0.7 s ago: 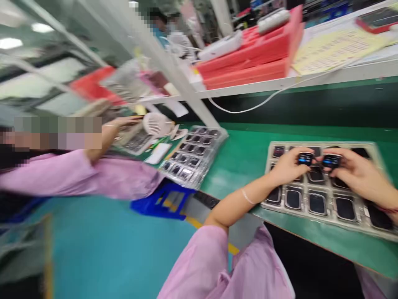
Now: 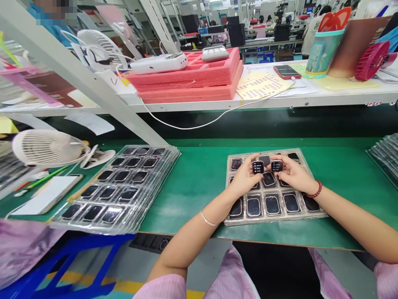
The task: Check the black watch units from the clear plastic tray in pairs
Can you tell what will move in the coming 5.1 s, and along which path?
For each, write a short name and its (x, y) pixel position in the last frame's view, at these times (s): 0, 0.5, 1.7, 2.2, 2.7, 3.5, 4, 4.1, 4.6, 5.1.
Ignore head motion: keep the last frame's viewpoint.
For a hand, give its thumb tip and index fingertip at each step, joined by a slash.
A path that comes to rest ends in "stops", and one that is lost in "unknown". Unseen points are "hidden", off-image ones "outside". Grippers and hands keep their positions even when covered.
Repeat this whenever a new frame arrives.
left hand: (265, 177)/(261, 156) (266, 172)/(263, 155) (267, 170)/(263, 164) (266, 170)/(268, 166) (264, 173)/(267, 164) (266, 175)/(267, 162) stops
right hand: (277, 175)/(270, 159) (274, 173)/(270, 158) (275, 166)/(267, 162) (276, 170)/(271, 166) (279, 168)/(274, 162) (278, 174)/(270, 163) stops

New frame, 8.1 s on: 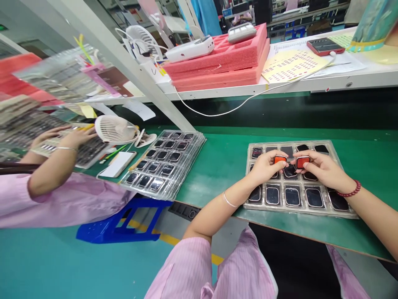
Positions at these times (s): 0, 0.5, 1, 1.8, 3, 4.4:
left hand: (289, 163)/(287, 158) (285, 156)/(288, 152) (286, 166)/(288, 150) (287, 167)/(290, 157) (285, 170)/(288, 153) (288, 167)/(289, 153)
right hand: (299, 163)/(293, 157) (301, 161)/(296, 162) (300, 167)/(295, 156) (300, 166)/(297, 165) (302, 169)/(292, 152) (299, 167)/(296, 156)

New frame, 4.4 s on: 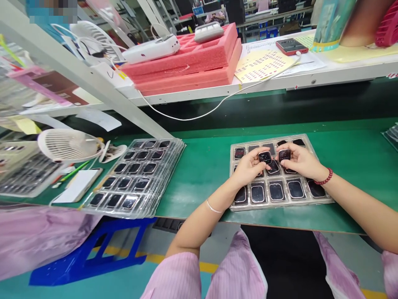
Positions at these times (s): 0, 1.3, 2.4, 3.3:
black square watch unit: (264, 157) (264, 158) (264, 159) outside
right hand: (280, 163)/(276, 153) (281, 163)/(276, 156) (281, 165)/(275, 158) (293, 144)/(280, 144)

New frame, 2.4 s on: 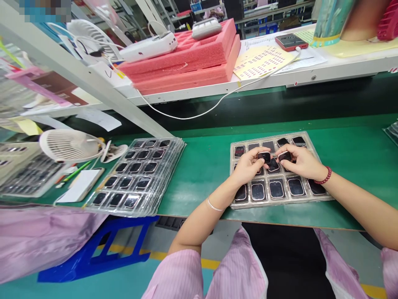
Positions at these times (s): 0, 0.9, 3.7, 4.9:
black square watch unit: (264, 158) hidden (253, 190) (261, 179)
black square watch unit: (285, 158) (286, 152) (298, 177) (285, 166)
right hand: (281, 163)/(275, 156) (293, 142)/(280, 142) (295, 183)/(287, 170) (289, 173)/(277, 158)

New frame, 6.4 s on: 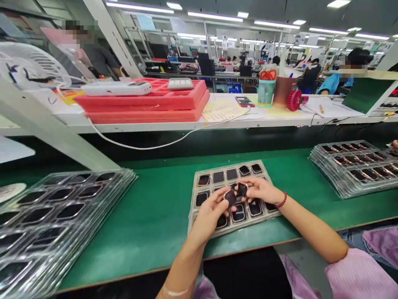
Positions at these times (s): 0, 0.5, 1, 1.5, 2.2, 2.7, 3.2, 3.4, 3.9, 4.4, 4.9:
black square watch unit: (230, 198) (226, 201) (218, 175) stops
black square watch unit: (242, 190) (244, 192) (231, 171) hidden hidden hidden hidden hidden hidden hidden hidden
black square watch unit: (244, 170) (244, 170) (244, 169) (243, 169) (242, 160) (238, 160) (239, 164) (238, 161) (239, 164) (239, 161) (239, 158)
black square watch unit: (256, 168) (256, 168) (256, 168) (256, 168) (252, 159) (249, 161) (253, 162) (252, 160) (251, 162) (251, 158) (250, 156)
left hand: (232, 199)/(231, 188) (234, 207)/(231, 193) (218, 173)/(218, 173) (249, 170)/(245, 167) (243, 158)/(244, 154) (244, 158)/(241, 155) (242, 158)/(243, 159) (243, 162)/(243, 160) (241, 161)/(244, 160) (240, 164)/(243, 157) (239, 161)/(241, 152)
right hand: (245, 194)/(237, 182) (244, 199)/(237, 187) (230, 170)/(229, 169) (258, 169)/(259, 168) (254, 157)/(251, 152) (251, 161)/(247, 160) (252, 157)/(248, 160) (251, 158)/(247, 160) (250, 158)/(247, 162) (249, 159)/(247, 159) (252, 159)/(249, 151)

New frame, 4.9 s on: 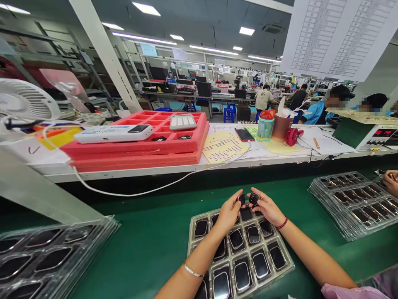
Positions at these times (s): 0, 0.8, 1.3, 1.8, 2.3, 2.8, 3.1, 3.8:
black square watch unit: (241, 199) (242, 200) (244, 201) (241, 202) (245, 212) (239, 212) (234, 213) (236, 214)
black square watch unit: (254, 199) (253, 201) (258, 200) (258, 205) (259, 212) (257, 214) (251, 214) (251, 214)
left hand: (242, 203)/(243, 191) (245, 202)/(245, 195) (247, 207)/(247, 198) (246, 206)/(246, 198) (249, 209)/(247, 204) (243, 218)/(243, 206) (236, 220)/(238, 207) (236, 228)/(241, 208)
right hand: (255, 202)/(251, 190) (256, 202)/(252, 192) (257, 202)/(254, 194) (257, 206)/(253, 198) (256, 212)/(252, 204) (254, 213)/(250, 205) (248, 213)/(245, 206) (251, 222)/(246, 206)

